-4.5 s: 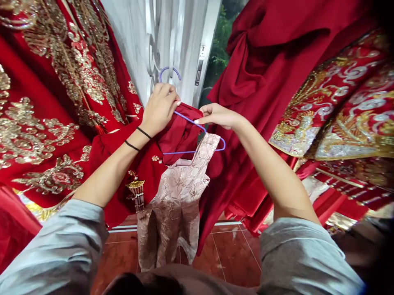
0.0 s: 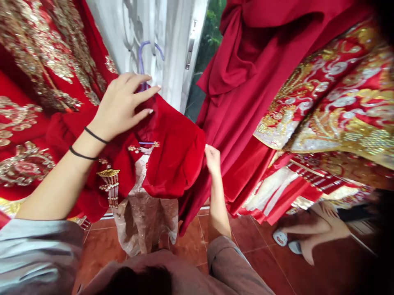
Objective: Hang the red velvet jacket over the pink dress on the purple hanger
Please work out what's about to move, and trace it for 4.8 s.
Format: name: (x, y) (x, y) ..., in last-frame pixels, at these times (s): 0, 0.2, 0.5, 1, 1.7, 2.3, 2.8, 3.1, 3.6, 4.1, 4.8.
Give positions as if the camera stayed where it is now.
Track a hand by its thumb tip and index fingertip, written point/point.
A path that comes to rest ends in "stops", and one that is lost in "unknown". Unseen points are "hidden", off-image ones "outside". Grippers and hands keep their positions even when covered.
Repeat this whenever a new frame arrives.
red velvet jacket: (151, 152) (143, 150) (134, 148) (137, 154) (136, 155) (139, 152) (145, 154) (149, 154) (146, 157) (142, 153) (148, 153)
purple hanger: (143, 78) (147, 89) stops
left hand: (151, 108)/(157, 90) (95, 109)/(97, 91) (77, 130)/(69, 113) (71, 146)/(67, 142) (80, 161)/(62, 159) (108, 157)/(109, 168) (128, 120)/(119, 104) (125, 107)/(121, 109) (123, 110)/(111, 121) unknown
right hand: (205, 144)/(203, 152) (214, 144)/(211, 144) (128, 139)/(130, 132) (133, 128)/(134, 129) (128, 118)/(133, 126) (131, 112)/(132, 119) (144, 132)/(145, 119) (168, 106)/(166, 105) (171, 116)/(179, 121) (172, 110)/(171, 108) (152, 165)/(164, 151)

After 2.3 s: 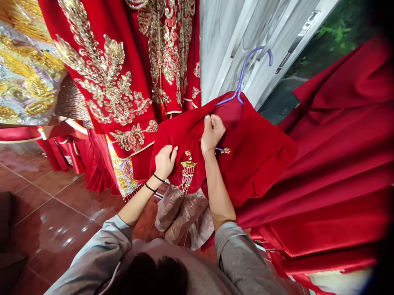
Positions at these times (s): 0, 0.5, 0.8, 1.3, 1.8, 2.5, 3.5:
red velvet jacket: (200, 152) (207, 156) (212, 158) (207, 159) (206, 154) (207, 155) (211, 157)
left hand: (175, 148)/(172, 157) (204, 121)/(201, 106) (206, 109)/(200, 110) (204, 111)/(188, 119) unknown
right hand: (209, 114)/(205, 121) (220, 137)/(224, 123) (251, 114)/(248, 112) (248, 125)/(258, 133) (257, 120)/(251, 117) (208, 169)/(224, 159) (208, 175)/(204, 169)

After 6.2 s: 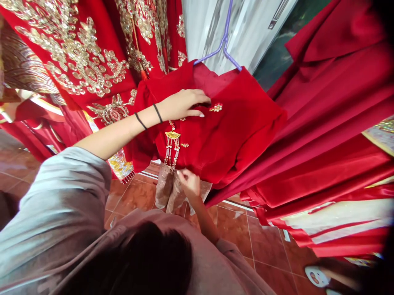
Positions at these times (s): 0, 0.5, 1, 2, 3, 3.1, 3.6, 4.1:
red velvet jacket: (198, 131) (200, 126) (201, 123) (201, 124) (196, 122) (197, 122) (195, 124) (196, 126)
left hand: (205, 106)/(202, 103) (176, 137)/(170, 130) (170, 140)/(166, 139) (181, 136)/(167, 121) (179, 138)/(169, 128) (179, 136)/(169, 127) (179, 141)/(178, 135) (178, 143)/(172, 132)
right hand: (179, 170)/(182, 172) (179, 147)/(185, 137) (186, 145)/(185, 144) (185, 144)/(176, 138) (205, 90)/(203, 95) (206, 92)/(201, 93) (208, 124)/(199, 112) (196, 108)/(205, 106)

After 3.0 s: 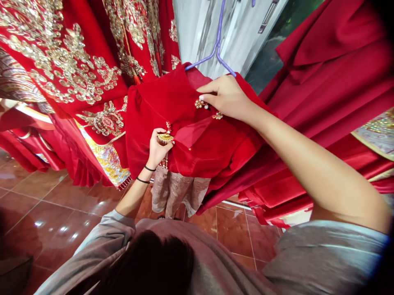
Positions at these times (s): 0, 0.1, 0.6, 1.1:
left hand: (175, 143)/(165, 133) (175, 141)/(165, 133) (175, 146)/(174, 140) (174, 148)/(168, 137)
right hand: (200, 96)/(198, 100) (200, 97)/(196, 98) (204, 129)/(194, 117) (191, 114)/(200, 110)

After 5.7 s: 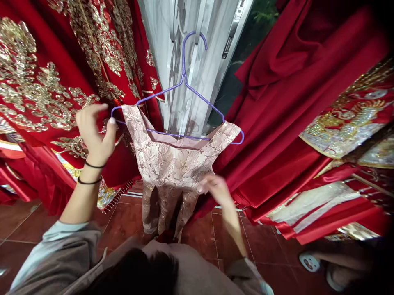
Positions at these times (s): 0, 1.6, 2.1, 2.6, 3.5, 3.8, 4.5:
pink dress: (174, 168) hidden hidden (179, 193) (170, 181) (164, 174) (169, 168)

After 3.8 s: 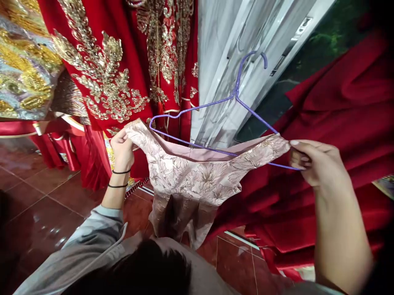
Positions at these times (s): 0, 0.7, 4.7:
pink dress: (188, 180) (193, 176) (175, 125)
purple hanger: (229, 116) (225, 115) (226, 105)
left hand: (136, 136)/(133, 130) (163, 126)/(164, 121) (162, 152)/(160, 151)
right hand: (288, 142)/(290, 146) (271, 143)/(269, 143) (297, 143)/(281, 151)

